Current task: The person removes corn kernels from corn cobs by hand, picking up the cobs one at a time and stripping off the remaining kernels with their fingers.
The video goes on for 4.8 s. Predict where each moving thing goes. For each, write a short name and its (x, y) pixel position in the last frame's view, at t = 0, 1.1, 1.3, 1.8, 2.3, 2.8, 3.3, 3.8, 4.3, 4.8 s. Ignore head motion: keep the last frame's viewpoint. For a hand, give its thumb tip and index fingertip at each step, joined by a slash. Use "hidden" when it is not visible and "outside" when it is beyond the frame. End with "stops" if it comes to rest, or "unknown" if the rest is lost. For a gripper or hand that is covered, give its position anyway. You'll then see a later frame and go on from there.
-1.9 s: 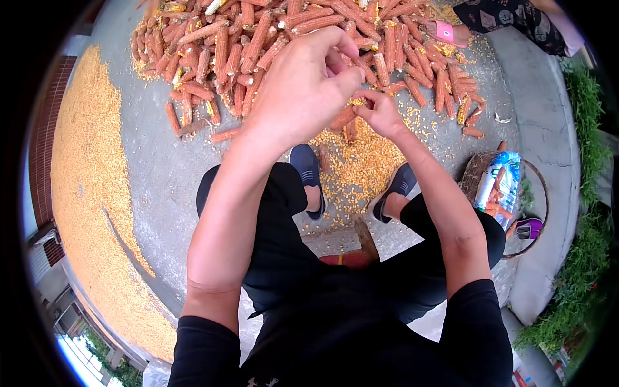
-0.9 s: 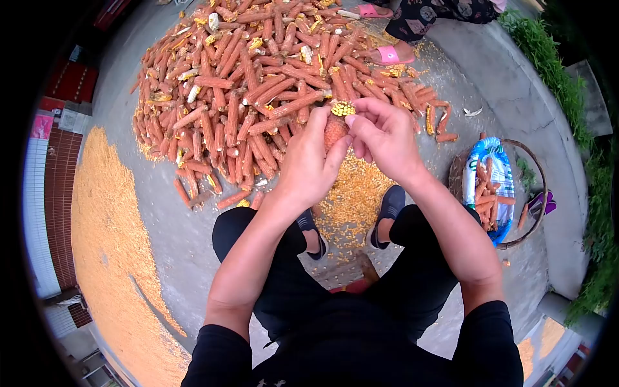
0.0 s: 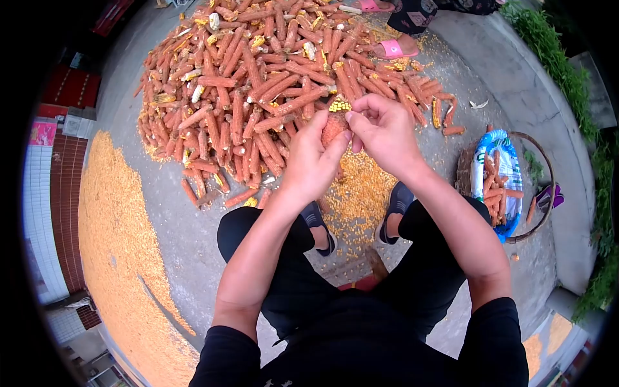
left hand: (348, 128)/(346, 118) (341, 121)/(347, 123) (341, 121)/(352, 127) (347, 130)/(352, 135) (347, 134)/(344, 117) (348, 139)/(343, 109) (341, 128)/(342, 110) (349, 136)/(341, 108) (348, 132)/(350, 119) (352, 141)/(344, 109)
right hand: (351, 116)/(349, 117) (353, 112)/(350, 117) (353, 116)/(351, 121) (353, 122)/(359, 129) (362, 116)/(366, 126) (361, 123)/(366, 127) (361, 116)/(364, 136) (359, 122)/(359, 128) (366, 120)/(369, 132) (366, 125)/(371, 131)

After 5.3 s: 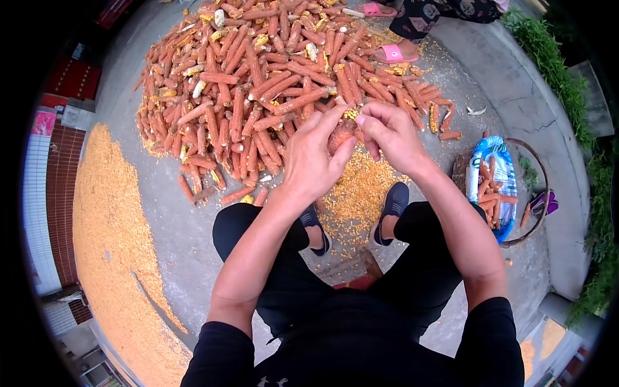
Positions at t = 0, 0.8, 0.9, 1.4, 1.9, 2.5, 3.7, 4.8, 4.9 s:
red corn cob with a small tuft of kernels at its tip: (341, 134) (341, 133) (341, 133) (340, 131) (352, 144) (501, 160) hidden hidden hidden
red corn cob partly covered with rows of yellow kernels: hidden hidden hidden hidden hidden hidden (347, 166) (345, 113) (346, 113)
left hand: (348, 141)/(342, 109) (343, 139)/(340, 105) (344, 140)/(341, 105) (347, 138)/(341, 106) (358, 147)/(355, 111) (294, 109)/(287, 92) (269, 109)/(263, 95) (358, 147)/(354, 127) (357, 140)/(347, 116)
right hand: (358, 120)/(362, 132) (357, 121)/(352, 123) (360, 120)/(355, 121) (362, 123)/(358, 123) (354, 136)/(350, 127) (508, 159)/(513, 163) (351, 183)/(347, 176) (340, 118)/(341, 108) (337, 118)/(343, 106)

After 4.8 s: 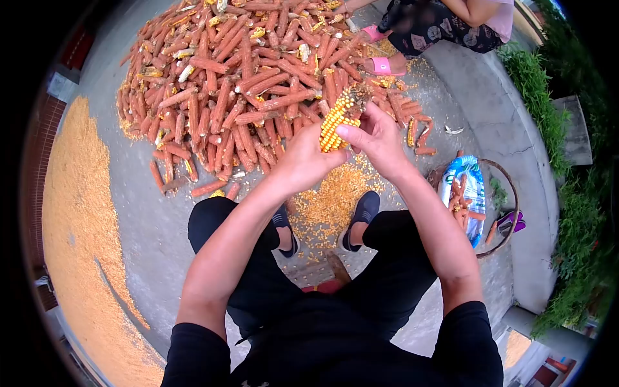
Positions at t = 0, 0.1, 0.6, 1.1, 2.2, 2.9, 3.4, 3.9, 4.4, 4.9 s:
red corn cob partly covered with rows of yellow kernels: (341, 119) (342, 119) (341, 126) (338, 124) (342, 126) (338, 131) (334, 117) (336, 114) (335, 116) (330, 114)
left hand: (349, 154)/(346, 133) (349, 146)/(340, 121) (354, 146)/(344, 117) (345, 167)/(345, 153) (343, 156)/(356, 149) (331, 146)/(357, 152) (348, 140)/(352, 136) (349, 158)/(347, 139) (318, 95)/(348, 130) (316, 100)/(341, 123)
right hand: (338, 123)/(338, 113) (336, 122)/(340, 112) (331, 109)/(346, 116) (341, 112)/(346, 117) (368, 103)/(368, 119) (365, 106)/(359, 118) (368, 101)/(356, 112) (340, 117)/(349, 121) (345, 108)/(349, 117) (341, 111)/(347, 118)

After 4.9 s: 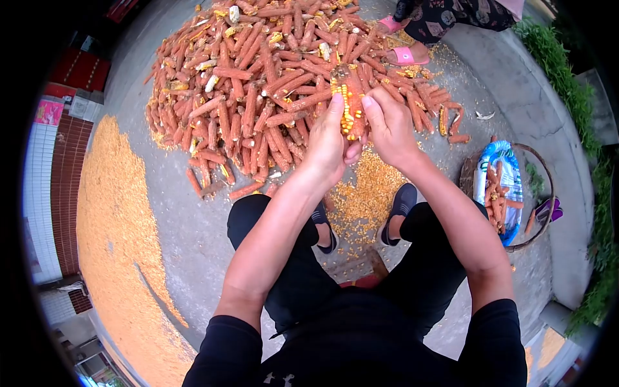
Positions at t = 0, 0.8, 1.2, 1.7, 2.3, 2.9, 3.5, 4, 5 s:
red corn cob partly covered with rows of yellow kernels: (350, 106) (333, 106) (333, 110) (334, 109) (336, 109) (350, 101) (352, 104) (353, 103) (358, 97)
left hand: (334, 94)/(362, 114) (335, 95)/(352, 102) (332, 90)/(344, 105) (344, 92)/(345, 118) (344, 94)/(343, 118) (349, 101)/(352, 114) (349, 98)/(354, 108) (345, 106)/(357, 113) (358, 107)/(348, 113)
right hand: (360, 102)/(368, 109) (339, 133)/(361, 120) (357, 118)/(366, 123) (338, 125)/(357, 119) (357, 103)/(350, 120) (371, 94)/(360, 116) (348, 119)/(352, 122) (354, 113)/(365, 116) (365, 107)/(357, 116)

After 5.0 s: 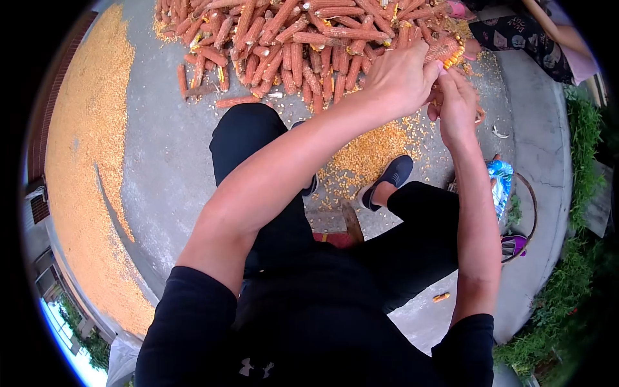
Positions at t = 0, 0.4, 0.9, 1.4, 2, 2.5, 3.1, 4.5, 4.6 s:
red corn cob partly covered with rows of yellow kernels: (440, 54) (442, 59) (440, 59) (441, 48) (444, 55) (450, 61) stops
left hand: (438, 64)/(418, 62) (428, 48)/(441, 62) (424, 44)/(443, 80) (417, 33)/(442, 65) (431, 28)/(451, 68) (435, 41)/(456, 81) (441, 49)/(448, 80) (450, 83)/(445, 61) (452, 83)/(448, 62)
right hand: (442, 68)/(426, 71) (434, 57)/(435, 67) (450, 67)/(449, 74) (427, 74)/(447, 68) (463, 62)/(458, 74) (466, 63)/(466, 76) (466, 62)/(464, 75) (460, 57)/(462, 70) (461, 57)/(462, 69)

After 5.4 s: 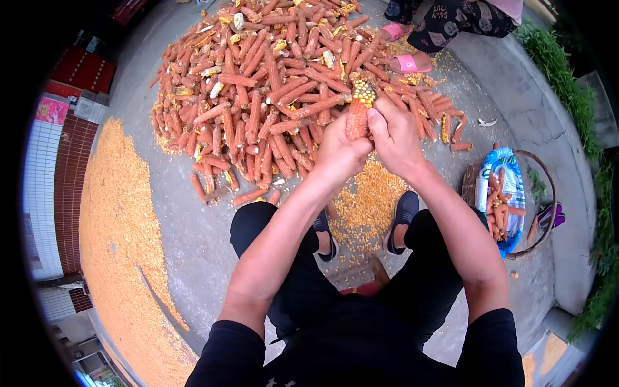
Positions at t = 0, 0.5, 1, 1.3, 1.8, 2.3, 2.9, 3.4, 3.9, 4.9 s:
red corn cob partly covered with rows of yellow kernels: (359, 109) (362, 113) (359, 111) (363, 113) (362, 113) (358, 114) (360, 116) (356, 113) (373, 112) (354, 124)
left hand: (373, 141)/(373, 124) (372, 140)/(374, 118) (372, 146)/(374, 127) (374, 139)/(376, 114) (373, 139)/(377, 122) (365, 140)/(369, 116) (369, 143)/(375, 119) (369, 136)/(368, 109) (352, 109)/(350, 118) (331, 110)/(337, 124)
right hand: (368, 113)/(375, 118) (375, 109)/(378, 119) (376, 109)/(374, 121) (376, 106)/(375, 120) (379, 106)/(376, 117) (369, 108)/(372, 120) (373, 111)/(375, 120) (365, 114)/(367, 116) (371, 109)/(369, 112) (355, 128)/(353, 133)

